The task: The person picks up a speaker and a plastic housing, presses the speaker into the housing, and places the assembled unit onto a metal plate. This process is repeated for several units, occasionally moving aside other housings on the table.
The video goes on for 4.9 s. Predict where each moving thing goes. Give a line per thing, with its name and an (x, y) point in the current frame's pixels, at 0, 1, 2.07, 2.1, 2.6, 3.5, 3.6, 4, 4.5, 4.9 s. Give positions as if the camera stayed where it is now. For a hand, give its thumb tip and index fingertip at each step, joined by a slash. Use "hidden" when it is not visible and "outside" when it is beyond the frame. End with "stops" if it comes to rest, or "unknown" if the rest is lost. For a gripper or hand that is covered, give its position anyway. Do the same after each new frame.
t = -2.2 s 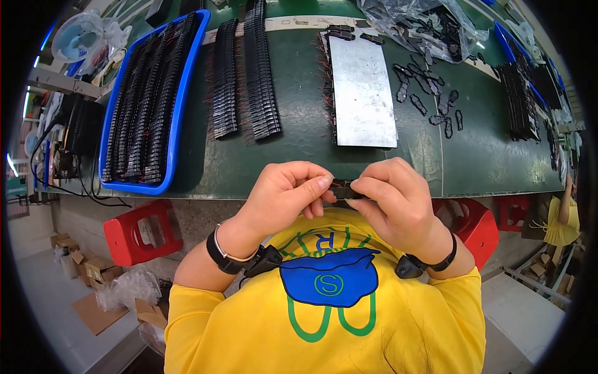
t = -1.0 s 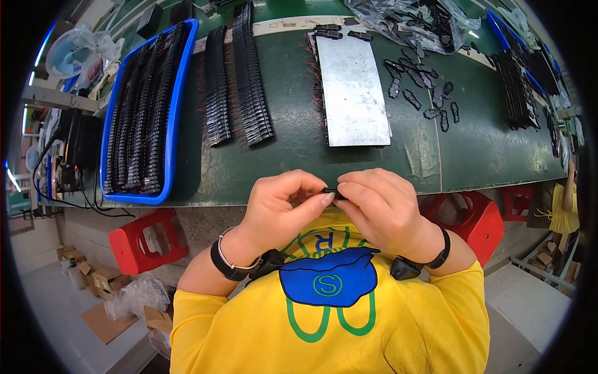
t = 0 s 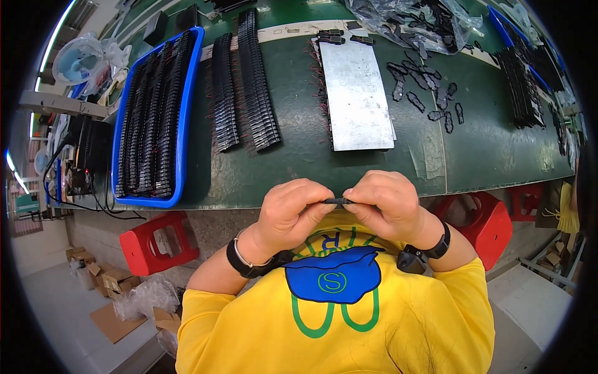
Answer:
black plastic housing with speaker: (337, 201) (331, 209) (231, 150) stops
black plastic housing: (363, 40) (363, 40) (362, 41) (363, 41) (368, 96) (340, 196) (341, 197) (339, 199) (330, 197) (331, 198)
left hand: (330, 208)/(327, 199) (323, 217)/(320, 204) (232, 157)/(227, 151) (232, 156)/(227, 150) (250, 182)/(247, 169) (324, 194)/(326, 186) (325, 198)/(328, 188) (322, 202)/(325, 191) (314, 199)/(320, 186) (320, 194)/(324, 189)
right hand: (348, 205)/(350, 197) (335, 219)/(341, 207) (367, 34)/(370, 25) (367, 35)/(370, 26) (371, 110)/(373, 92) (343, 205)/(339, 189) (342, 204)/(339, 187) (341, 205)/(339, 191) (341, 210)/(340, 202) (341, 208)/(340, 202)

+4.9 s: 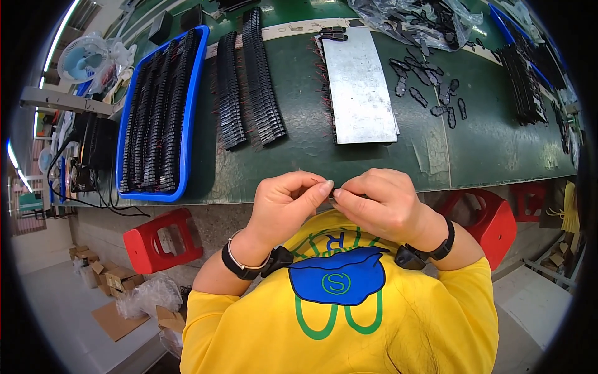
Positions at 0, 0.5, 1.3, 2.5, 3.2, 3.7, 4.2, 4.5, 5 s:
black plastic housing: (335, 193) (338, 194) (340, 186) (346, 188) (339, 191) stops
right hand: (344, 202)/(344, 196) (344, 203)/(344, 189) (343, 197)/(343, 179) (347, 195)/(348, 178) (348, 201)/(346, 190) (347, 201)/(346, 193) stops

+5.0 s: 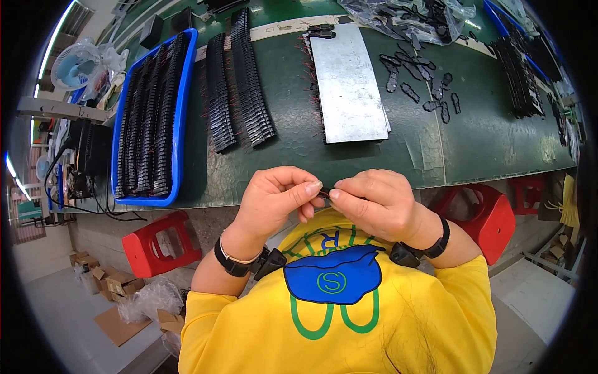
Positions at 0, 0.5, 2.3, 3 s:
small speaker with red wires: hidden (335, 186) (321, 193) (324, 190)
left hand: (312, 182)/(319, 186) (309, 177)/(314, 178) (298, 183)/(300, 184) (302, 179)/(306, 180)
right hand: (345, 204)/(339, 195) (380, 188)/(380, 177) (439, 112)/(445, 110) (425, 147)/(425, 136)

